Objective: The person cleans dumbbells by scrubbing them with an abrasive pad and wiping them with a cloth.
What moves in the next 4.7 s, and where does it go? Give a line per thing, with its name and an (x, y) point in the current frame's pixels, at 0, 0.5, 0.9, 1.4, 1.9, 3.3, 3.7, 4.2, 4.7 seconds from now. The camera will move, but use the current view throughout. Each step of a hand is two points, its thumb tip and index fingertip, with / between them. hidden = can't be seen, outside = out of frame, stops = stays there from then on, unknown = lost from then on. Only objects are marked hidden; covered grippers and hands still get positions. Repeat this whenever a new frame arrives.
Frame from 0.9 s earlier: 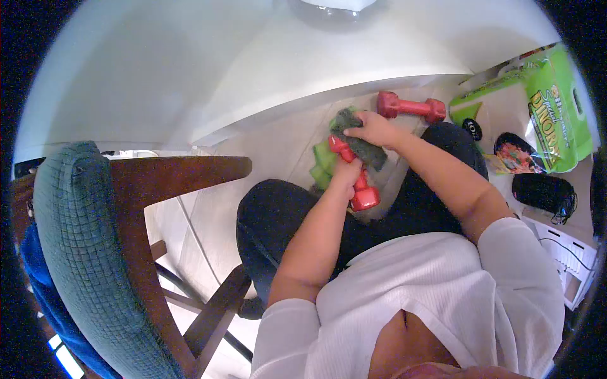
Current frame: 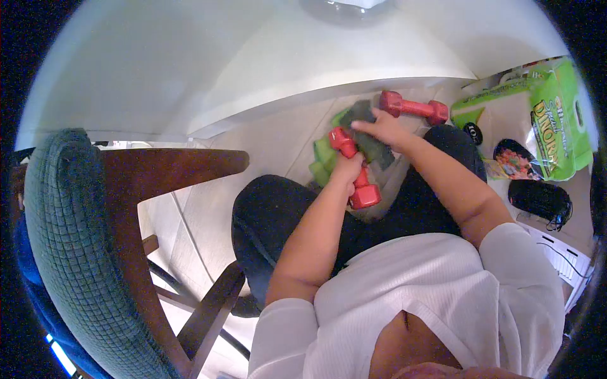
dark green scouring pad: (367, 134) (354, 135) (351, 136) (347, 134) (355, 119) (341, 134) (336, 128) (346, 140) (346, 110)
right hand: (356, 125)/(360, 118) (344, 120)/(352, 117) (347, 138)/(352, 117) (339, 130)/(343, 119) (345, 109)/(347, 106) (336, 134)/(338, 123) (333, 117)/(335, 109) (340, 137)/(338, 124) (343, 103)/(348, 95)

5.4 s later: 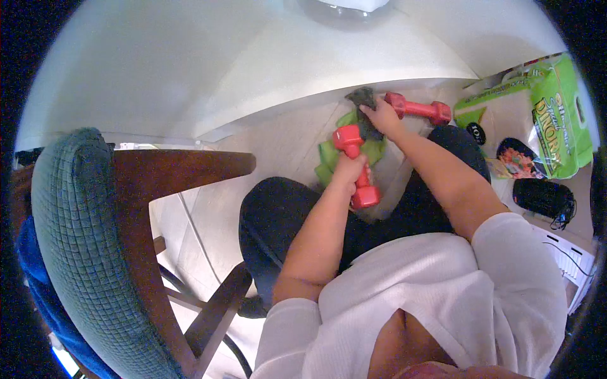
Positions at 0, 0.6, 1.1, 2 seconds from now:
red dumbbell: (357, 167) (349, 155) (363, 164) (363, 170)
dark green scouring pad: (366, 113) (384, 176) (385, 132) (376, 132)
left hand: (364, 157)/(360, 152) (361, 140)/(354, 132) (371, 159)/(368, 154) (373, 163)/(371, 159)
right hand: (360, 107)/(366, 100) (377, 166)/(369, 159) (382, 125)/(380, 110) (367, 122)/(367, 117)

